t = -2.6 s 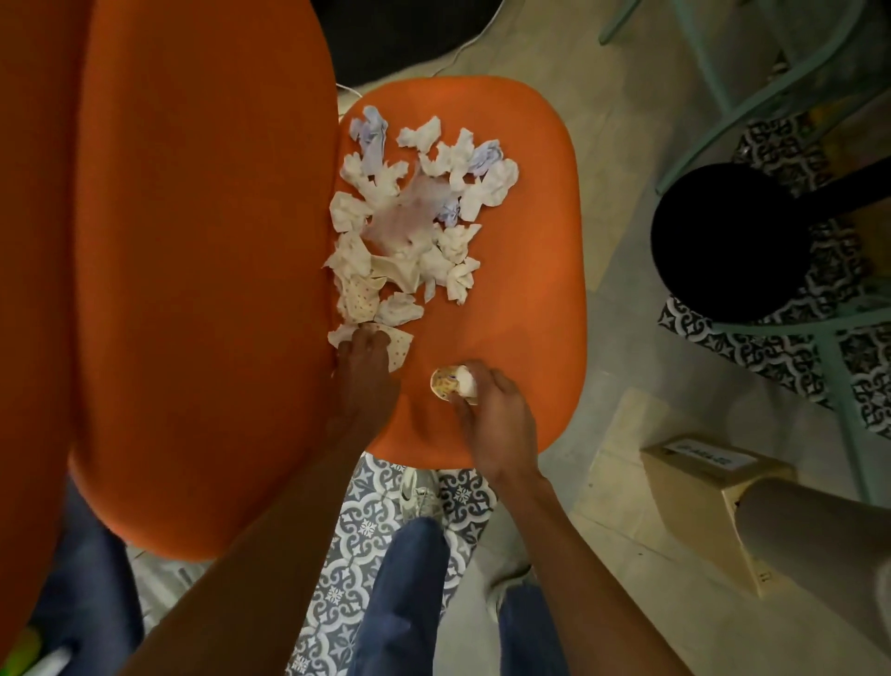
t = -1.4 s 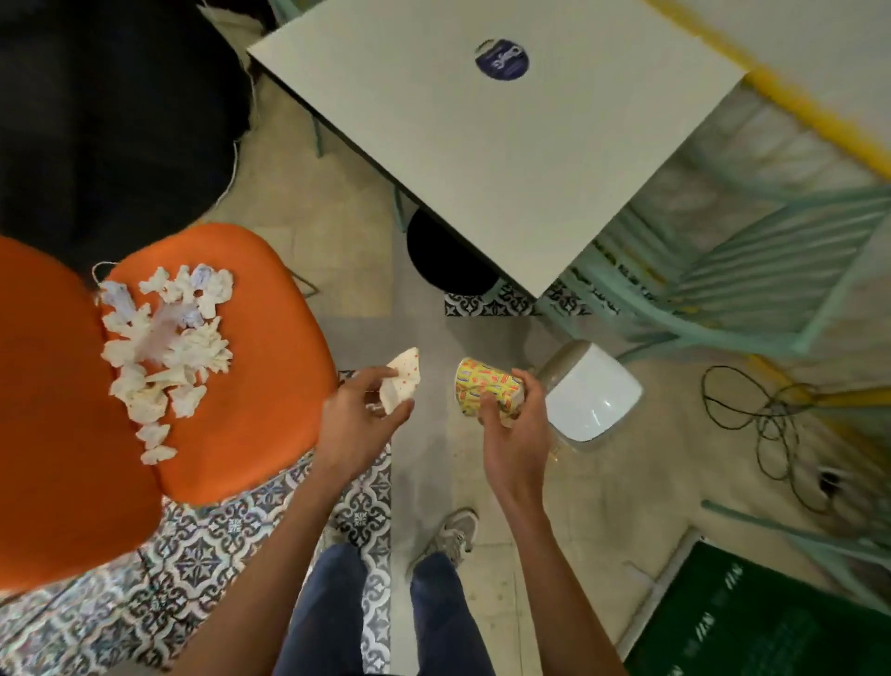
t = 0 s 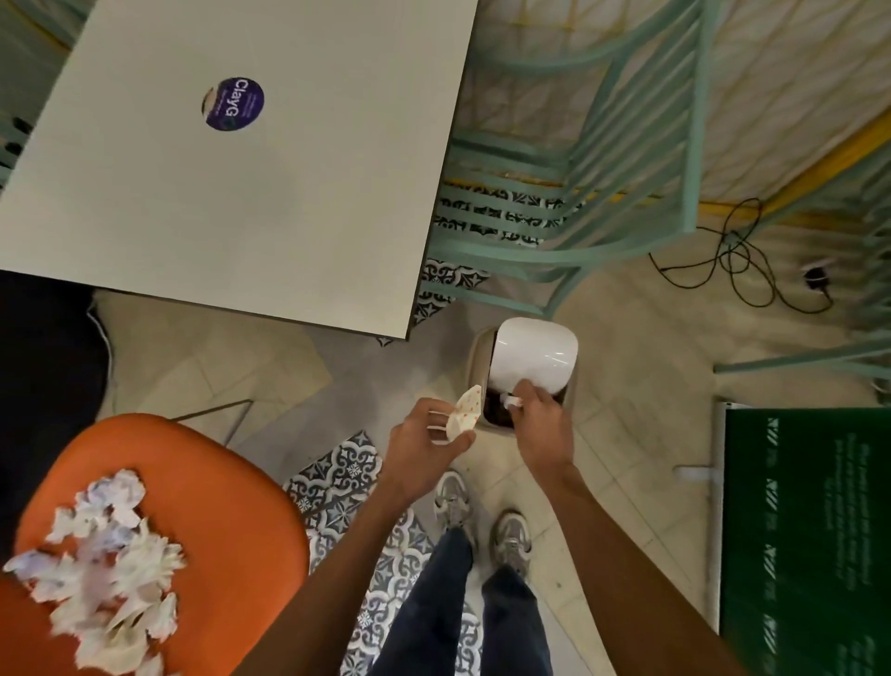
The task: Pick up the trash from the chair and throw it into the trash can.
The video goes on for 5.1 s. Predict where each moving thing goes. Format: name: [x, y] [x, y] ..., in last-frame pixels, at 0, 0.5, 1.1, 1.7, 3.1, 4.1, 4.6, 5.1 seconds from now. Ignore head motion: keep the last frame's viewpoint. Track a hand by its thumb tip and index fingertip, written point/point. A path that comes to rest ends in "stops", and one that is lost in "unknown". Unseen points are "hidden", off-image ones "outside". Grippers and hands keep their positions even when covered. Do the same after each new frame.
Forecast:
crushed dotted paper cup: [465, 411] [506, 422] [519, 398] hidden hidden hidden hidden hidden
crushed dotted paper cup: [114, 650] [114, 650] [114, 650] [114, 650] [114, 650] [126, 637] [97, 655] [141, 670]
flattened cream paper cup: [135, 608] [135, 608] [135, 608] [135, 608] [135, 608] [130, 601] [107, 602] [181, 639]
white trash can swing lid: [533, 355] [530, 364] [537, 354] [530, 367] [530, 385] stops
left hand: [472, 437]/[452, 414] [481, 414]/[484, 409] [497, 389]/[474, 367] [486, 398]/[469, 378] outside/[74, 670] [119, 645]/[87, 657] [84, 670]/[52, 675] outside
right hand: [516, 409]/[520, 397] [520, 407]/[512, 394] [536, 409]/[533, 398] [520, 411]/[525, 392] [138, 630]/[146, 616] [130, 617]/[124, 592] [89, 632]/[97, 599] outside/[186, 636]

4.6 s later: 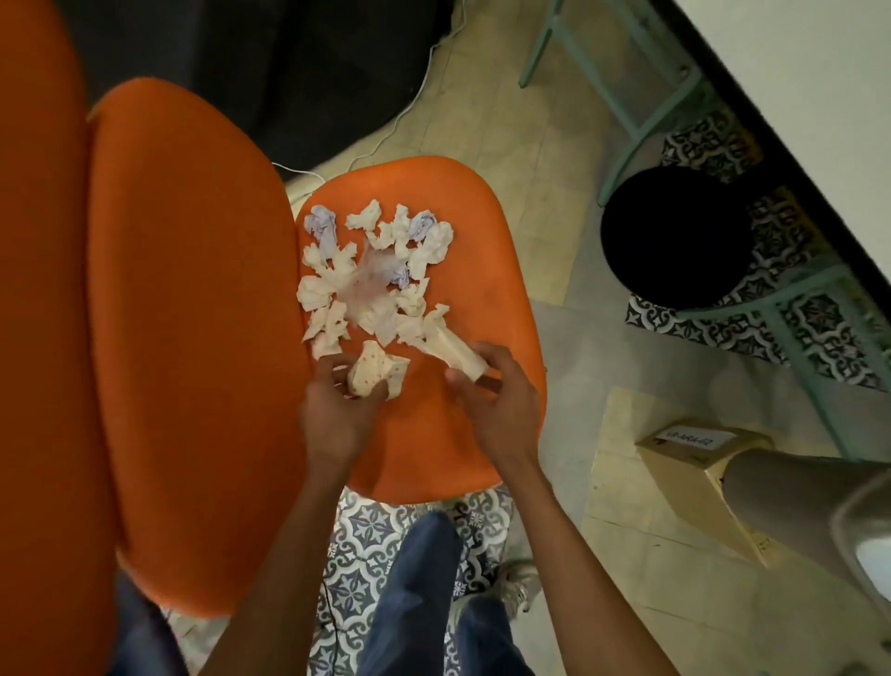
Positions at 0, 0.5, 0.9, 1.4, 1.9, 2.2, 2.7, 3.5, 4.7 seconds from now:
crushed dotted paper cup: [376, 371] [585, 524] outside outside outside outside outside outside hidden
flattened cream paper cup: [452, 348] [680, 523] outside outside outside outside hidden hidden hidden
white trash can swing lid: [877, 565] [877, 565] [877, 565] [877, 565] outside outside outside outside outside
left hand: [388, 383]/[355, 356] [564, 518]/[542, 490] [842, 672]/[823, 630] outside outside outside outside outside [876, 541]/[875, 498]
right hand: [451, 368]/[470, 345] [736, 592]/[731, 540] outside outside outside outside outside outside outside

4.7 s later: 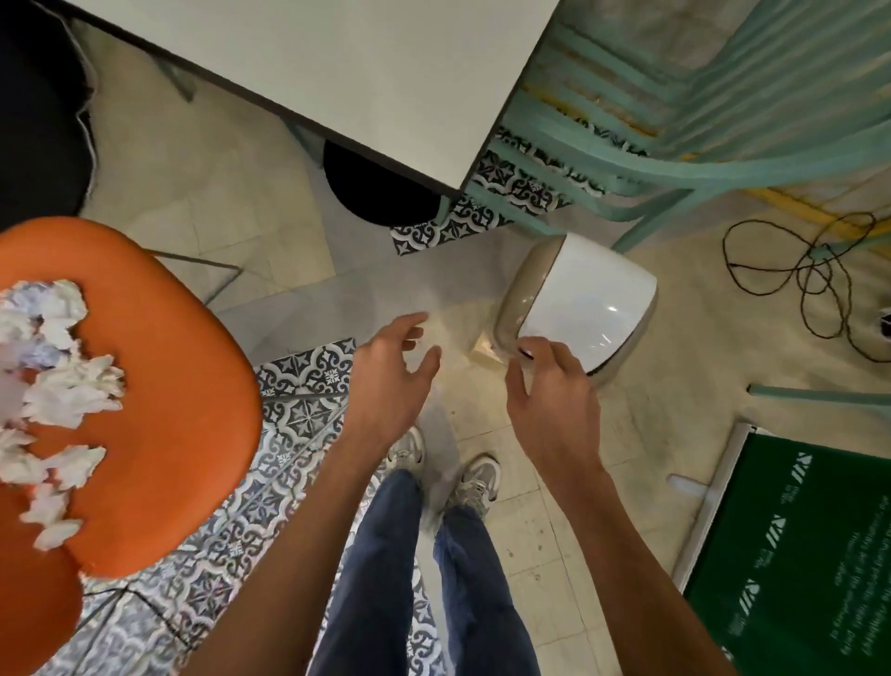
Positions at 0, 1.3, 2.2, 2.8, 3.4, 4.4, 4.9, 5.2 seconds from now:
small crumpled white tissue: [45, 505] hidden outside [186, 375] [506, 328] [557, 334] [539, 342] hidden
crumpled white tissue: [75, 464] [75, 464] [76, 426] [273, 339] [559, 350] hidden hidden hidden
white trash can swing lid: [589, 302] [589, 302] [589, 302] [589, 302] [589, 302] [592, 282] [591, 285] [594, 291]
left hand: [436, 346]/[423, 309] [36, 501]/[11, 485] [0, 457]/outside [198, 380]/[174, 371] [516, 342]/[488, 328] [538, 344]/[557, 328] [515, 340]/[530, 321] [388, 360]/[397, 345]
right hand: [514, 362]/[521, 342] [57, 474]/[16, 460] [62, 422]/[53, 406] [280, 354]/[277, 334] [582, 362]/[591, 352] [570, 343]/[569, 324] [569, 355]/[568, 337] [537, 348]/[539, 336]

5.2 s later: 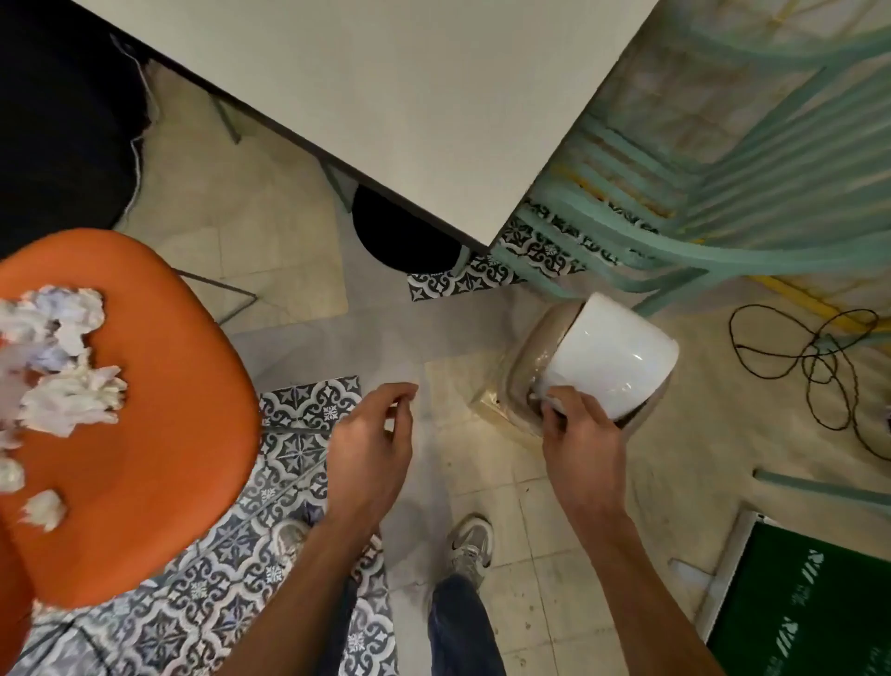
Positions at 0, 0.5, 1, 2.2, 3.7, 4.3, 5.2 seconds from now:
oblong crumpled white tissue: [8, 475] [8, 475] [8, 475] outside [538, 432] [550, 406] [563, 396]
small white tissue wad: [43, 510] [43, 510] hidden [79, 441] [589, 466] [583, 397] hidden
white trash can swing lid: [610, 357] [592, 382] [592, 382] [592, 382] [592, 382] [622, 341] [627, 348]
left hand: [402, 403]/[413, 388] [75, 429]/[79, 414] outside outside [539, 434]/[531, 420] [548, 412]/[560, 390] [557, 370]/[539, 335]
right hand: [551, 408]/[554, 395] [212, 408]/[217, 391] outside/[6, 465] [74, 445]/[62, 434] [602, 481]/[602, 467] [589, 428]/[579, 398] [599, 411]/[590, 395]

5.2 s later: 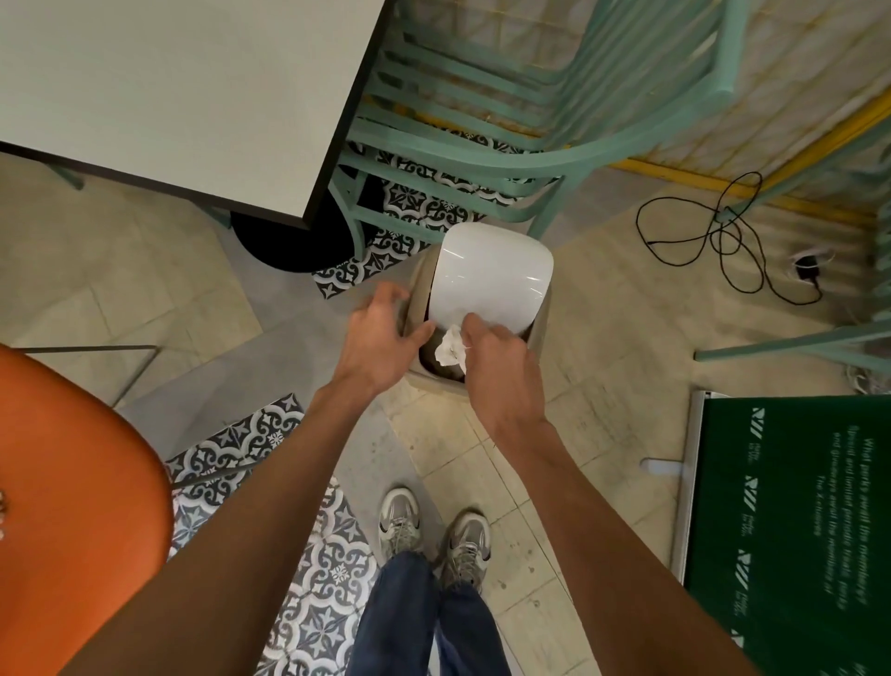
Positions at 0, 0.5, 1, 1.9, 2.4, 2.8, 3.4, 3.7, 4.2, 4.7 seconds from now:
translucent plastic wrapper: outside outside outside outside outside outside outside outside outside [233, 390]
crumpled white tissue ball: outside outside outside outside outside outside outside outside [7, 595] [373, 439]
white trash can swing lid: [490, 279] [495, 288] [486, 295] [487, 333] stops
left hand: [432, 324]/[404, 294] [428, 327]/[407, 300] [370, 359]/[356, 335] outside outside unknown
right hand: [485, 352]/[472, 339] [459, 345]/[459, 306] [430, 368]/[431, 333] outside outside outside outside outside [14, 616]/outside [380, 461]/[375, 421]

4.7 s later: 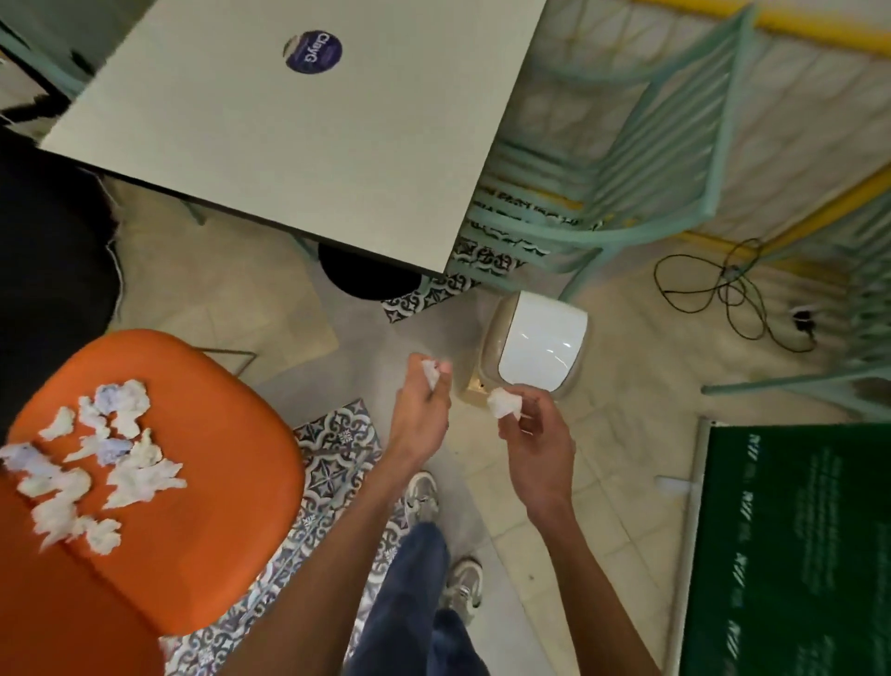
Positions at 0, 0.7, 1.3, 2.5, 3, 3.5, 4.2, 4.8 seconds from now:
translucent plastic wrapper: [430, 372] [497, 351] [519, 370] [530, 355] hidden hidden hidden hidden
crumpled white tissue ball: [504, 403] [525, 367] hidden hidden hidden hidden hidden hidden
white trash can swing lid: [543, 342] [546, 329] [551, 318] [547, 317] [548, 318] [543, 355] [543, 355] hidden
left hand: [449, 360]/[443, 372] [488, 366]/[493, 346] [508, 368]/[518, 356] [510, 342]/[495, 328] [509, 343]/[493, 332] [448, 363]/[444, 358] [129, 473]/[132, 468] [109, 486]/[85, 490]
right hand: [506, 415]/[509, 391] [533, 375]/[531, 365] [539, 361]/[542, 335] [539, 384]/[535, 367] [518, 373]/[521, 368] [496, 374]/[497, 359] [213, 446]/[213, 437] [133, 486]/[118, 475]

